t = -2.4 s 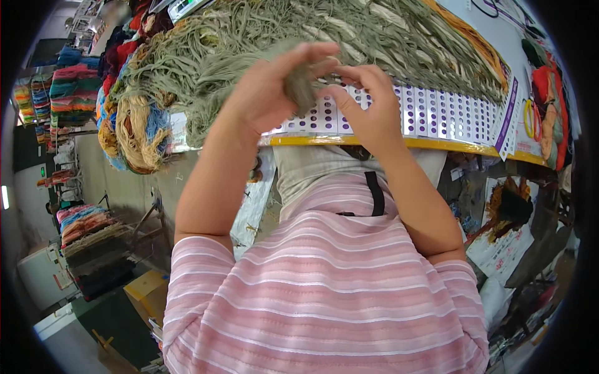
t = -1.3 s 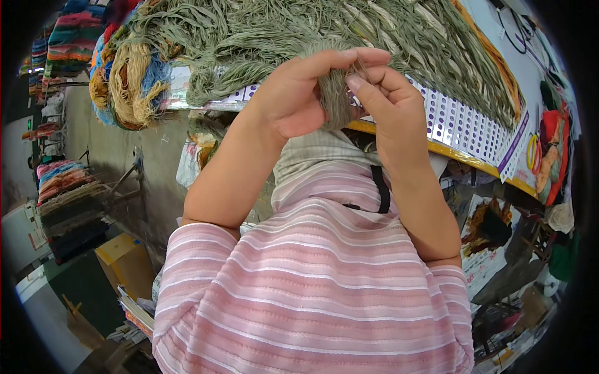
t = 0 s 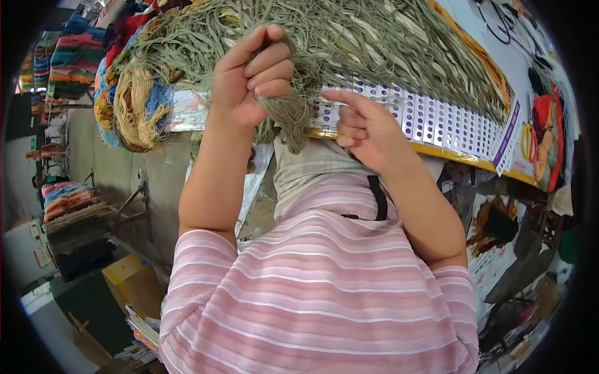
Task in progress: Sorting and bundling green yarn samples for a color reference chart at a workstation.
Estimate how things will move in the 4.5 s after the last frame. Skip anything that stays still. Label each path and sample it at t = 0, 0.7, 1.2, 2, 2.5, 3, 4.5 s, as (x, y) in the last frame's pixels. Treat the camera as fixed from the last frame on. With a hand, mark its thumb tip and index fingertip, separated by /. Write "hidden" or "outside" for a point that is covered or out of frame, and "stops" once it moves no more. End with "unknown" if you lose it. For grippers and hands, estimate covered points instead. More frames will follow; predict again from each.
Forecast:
green yarn hank: (285, 105) (225, 68) (243, 65) (288, 62) (267, 59) (282, 59) (323, 100)
green yarn strand: (323, 94) (410, 85) (413, 89) (418, 98) (401, 97) (349, 80) hidden
left hand: (258, 31)/(275, 34) (148, 46)/(144, 55) (243, 9)/(251, 6) (372, 89)/(370, 96) (304, 45)/(306, 49) (285, 30)/(279, 25) (334, 67)/(367, 76)
right hand: (348, 92)/(329, 95) (557, 120)/(550, 109) (542, 92)/(533, 74) (380, 98)/(380, 95) (382, 98)/(384, 91) (393, 95)/(391, 83) (364, 104)/(355, 85)

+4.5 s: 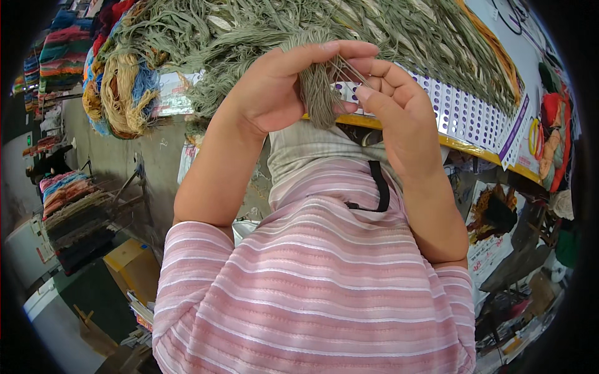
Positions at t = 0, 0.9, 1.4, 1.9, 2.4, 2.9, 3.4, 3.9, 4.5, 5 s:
green yarn hank: (314, 79) (313, 80) (240, 49) (189, 42) (290, 26) (297, 32) (312, 28) (214, 29) (349, 70) (341, 79)
green yarn strand: (352, 73) (350, 70) (431, 97) (438, 102) (445, 108) (444, 110) (438, 96) (315, 27) hidden hidden
left hand: (326, 42)/(366, 53) (327, 39)/(367, 51) (165, 19)/(161, 27) outside (383, 71)/(381, 77) (360, 47)/(359, 49) (389, 83)/(386, 76) outside (361, 33)/(400, 46) (352, 44)/(393, 50)
right hand: (362, 85)/(352, 62) (346, 85)/(344, 82) (552, 126)/(548, 123) unknown

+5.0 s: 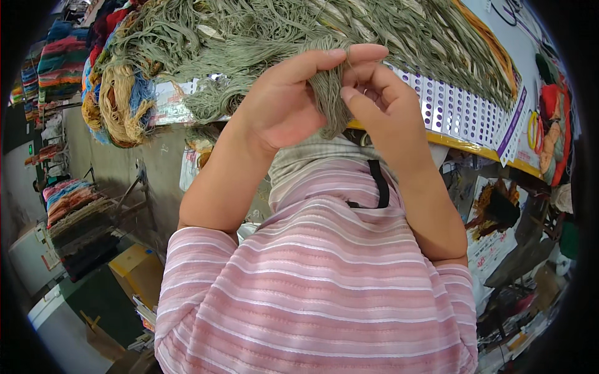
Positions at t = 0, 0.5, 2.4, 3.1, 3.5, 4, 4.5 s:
green yarn hank: (323, 84) (294, 51) (287, 69) (231, 30) (320, 25) (357, 21) (277, 33)
green yarn strand: hidden (347, 93) (363, 94) (387, 83) (397, 79) (457, 56) (450, 86)
left hand: (331, 49)/(376, 51) (317, 51)/(344, 48) (278, 76)/(323, 54) (229, 6)/(243, 2) (386, 75)/(397, 55) (396, 42)/(389, 55) outside
right hand: (354, 85)/(350, 84) (359, 92)/(355, 91) (400, 109)/(391, 106) (547, 116)/(542, 99) (409, 80)/(400, 84) (527, 97)/(517, 86) unknown

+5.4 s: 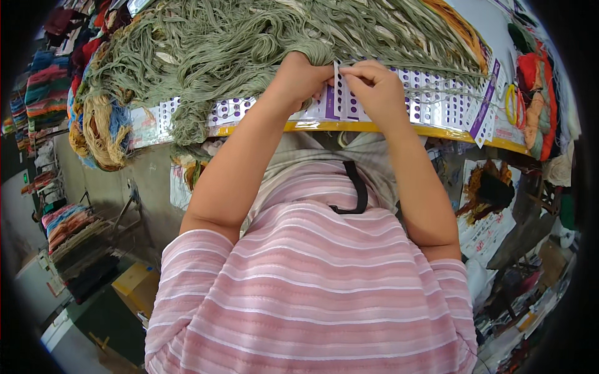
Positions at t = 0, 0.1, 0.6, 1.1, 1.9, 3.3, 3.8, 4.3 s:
green yarn hank: (262, 47) (260, 48) (264, 47) (206, 53) (278, 78) (267, 60) (192, 71) (170, 68)
green yarn strand: (416, 90) (414, 90) (409, 103) (287, 52) hidden hidden hidden hidden
green yarn strand: hidden hidden hidden hidden (304, 74) (304, 98) (412, 84) hidden
left hand: (333, 74)/(331, 81) (324, 67)/(323, 72) (323, 65)/(328, 59) (181, 9)/(182, 8) (283, 43)/(328, 48) (295, 69)/(319, 49) (104, 63)/(101, 70) (114, 19)/(118, 15)
right hand: (349, 79)/(344, 72) (350, 79)/(346, 72) (355, 70)/(356, 65) (356, 80)/(351, 63) (311, 87)/(302, 84) (320, 101)/(306, 99) (565, 160)/(564, 152) (564, 124)/(562, 110)

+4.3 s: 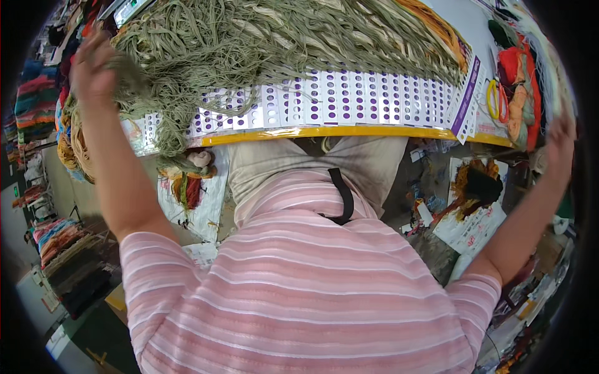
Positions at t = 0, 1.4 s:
green yarn hank: (159, 82) (260, 49)
left hand: (102, 41)/(105, 38) (288, 48)/(299, 46)

